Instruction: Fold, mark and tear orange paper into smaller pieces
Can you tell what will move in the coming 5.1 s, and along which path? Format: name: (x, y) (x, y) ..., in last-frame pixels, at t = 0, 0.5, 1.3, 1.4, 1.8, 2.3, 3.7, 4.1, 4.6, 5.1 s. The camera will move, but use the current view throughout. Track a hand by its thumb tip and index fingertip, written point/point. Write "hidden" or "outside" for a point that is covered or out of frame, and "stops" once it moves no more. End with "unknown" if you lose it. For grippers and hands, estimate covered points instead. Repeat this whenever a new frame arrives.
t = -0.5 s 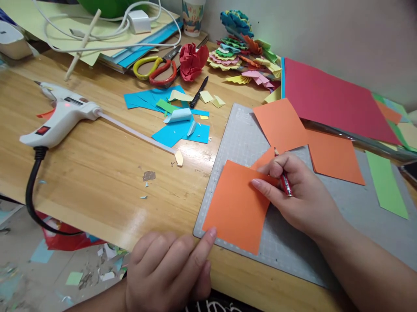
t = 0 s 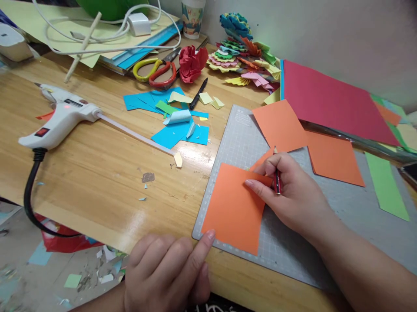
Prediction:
left hand: (200, 256)/(212, 235) (201, 255)/(212, 235) (200, 256)/(212, 235) (199, 255)/(211, 234) (198, 255)/(210, 235) (199, 254)/(210, 234) (198, 256)/(209, 234) (197, 255)/(210, 235) (199, 248)/(210, 238) (228, 221)/(212, 231)
right hand: (250, 180)/(269, 180) (247, 179)/(263, 177) (247, 179)/(260, 175) (247, 180)/(261, 177) (247, 179)/(262, 177) (248, 179)/(263, 177) (248, 178)/(263, 177) (247, 179)/(263, 176) (247, 179)/(260, 176) (248, 180)/(259, 175)

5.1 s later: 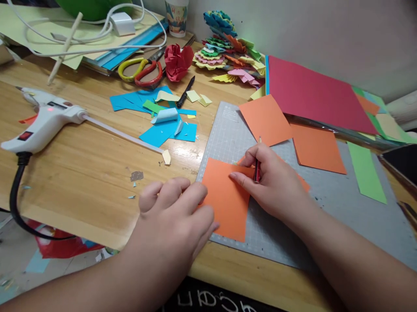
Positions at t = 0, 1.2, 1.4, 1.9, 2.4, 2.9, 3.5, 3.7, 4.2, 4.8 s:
red and black pencil: (257, 166) (281, 261) (276, 268) (272, 263) (274, 264) (282, 256) (229, 165) (226, 173) stops
left hand: (215, 214)/(200, 224) (232, 222)/(224, 216) (233, 221)/(224, 216) (231, 221)/(222, 216) (231, 220)/(221, 217) (217, 216)/(222, 215) (219, 224)/(222, 219) (218, 224)/(218, 224) stops
right hand: (235, 174)/(244, 169) (258, 254)/(253, 253) (252, 253)/(244, 252) (246, 252)/(245, 257) (250, 256)/(248, 260) (258, 249)/(255, 257) (213, 171)/(213, 173) (213, 179)/(215, 182) stops

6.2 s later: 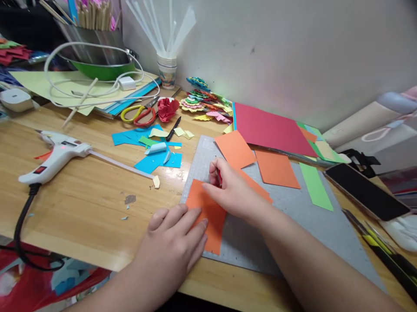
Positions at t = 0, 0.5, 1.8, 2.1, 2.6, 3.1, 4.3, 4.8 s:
orange paper sheet: (205, 215) (248, 136) (241, 145) stops
orange paper sheet: (254, 185) (254, 185) (241, 203) (218, 204) (204, 217) stops
red and black pencil: (219, 176) (286, 141) (276, 179) (256, 199) (240, 209) (240, 208) (236, 204) (236, 204)
left hand: (204, 230)/(207, 224) (202, 234)/(213, 221) (194, 220)/(201, 205) (185, 248)/(202, 242) (175, 258)/(186, 242) (171, 259)/(182, 241) (169, 256)/(181, 240) (169, 254)/(182, 239)
right hand: (206, 184)/(211, 178) (267, 142)/(283, 135) (254, 184)/(268, 182) (235, 204)/(247, 201) (219, 217)/(231, 217) (219, 216)/(233, 215) (217, 211)/(228, 214) (216, 210)/(228, 213)

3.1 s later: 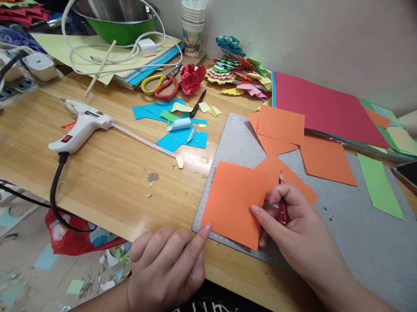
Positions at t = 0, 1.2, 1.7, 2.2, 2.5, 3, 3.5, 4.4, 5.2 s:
red and black pencil: (282, 200) (275, 195) (275, 194) (274, 193) (275, 194) (275, 193) (274, 195) (277, 194) (278, 192)
left hand: (196, 244)/(209, 228) (194, 241)/(208, 226) (194, 239)/(208, 225) (194, 239)/(208, 225) (195, 239)/(209, 226) (199, 239)/(207, 228) (229, 223)/(211, 237) (237, 219)/(228, 213) (238, 219)/(233, 209)
right hand: (253, 205)/(270, 207) (249, 199)/(263, 205) (248, 199)/(263, 203) (248, 197)/(263, 203) (248, 198)/(262, 203) (248, 197)/(262, 203) (252, 201)/(262, 204) (255, 198)/(263, 200) (255, 198)/(264, 199)

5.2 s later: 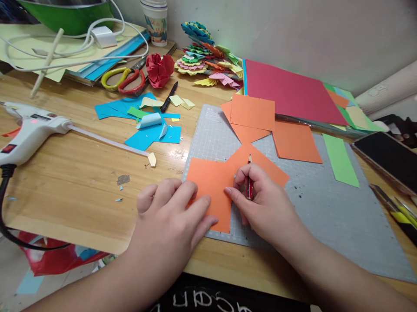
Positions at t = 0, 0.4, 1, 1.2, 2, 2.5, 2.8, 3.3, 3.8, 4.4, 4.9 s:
red and black pencil: (249, 179) (251, 180) (246, 229) (244, 229) (274, 166) (252, 180) (253, 181) (250, 181) stops
left hand: (212, 211)/(209, 202) (212, 212)/(207, 204) (182, 199)/(192, 199) (185, 218)/(191, 198) (181, 215)/(190, 198) (177, 245)/(182, 228) (171, 239)/(181, 224) (173, 241)/(180, 224) (172, 238)/(181, 223) (172, 238)/(180, 223) (176, 226)/(176, 235)
right hand: (229, 188)/(237, 188) (232, 190)/(239, 189) (240, 241)/(228, 243) (241, 240)/(231, 246) (255, 171)/(268, 162) (228, 186)/(241, 186) (228, 188)/(243, 187) (226, 185)/(240, 184) stops

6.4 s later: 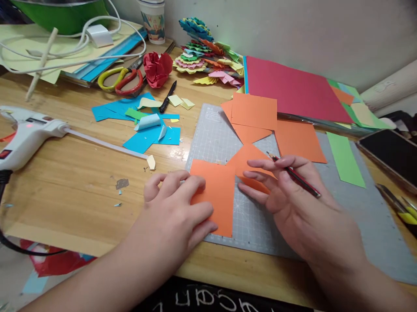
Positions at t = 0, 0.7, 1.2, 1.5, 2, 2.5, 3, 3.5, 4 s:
red and black pencil: (295, 176) (254, 184) (254, 185) (255, 184) (253, 183) stops
left hand: (215, 217)/(207, 219) (215, 217)/(209, 218) (215, 218)/(211, 219) (216, 217)/(210, 218) (171, 241)/(184, 228) (169, 244)/(181, 231) stops
right hand: (279, 171)/(278, 170) (236, 190)/(241, 186) (236, 189)/(241, 185) (238, 190)/(241, 186) (235, 190)/(241, 186) (232, 188)/(237, 184) stops

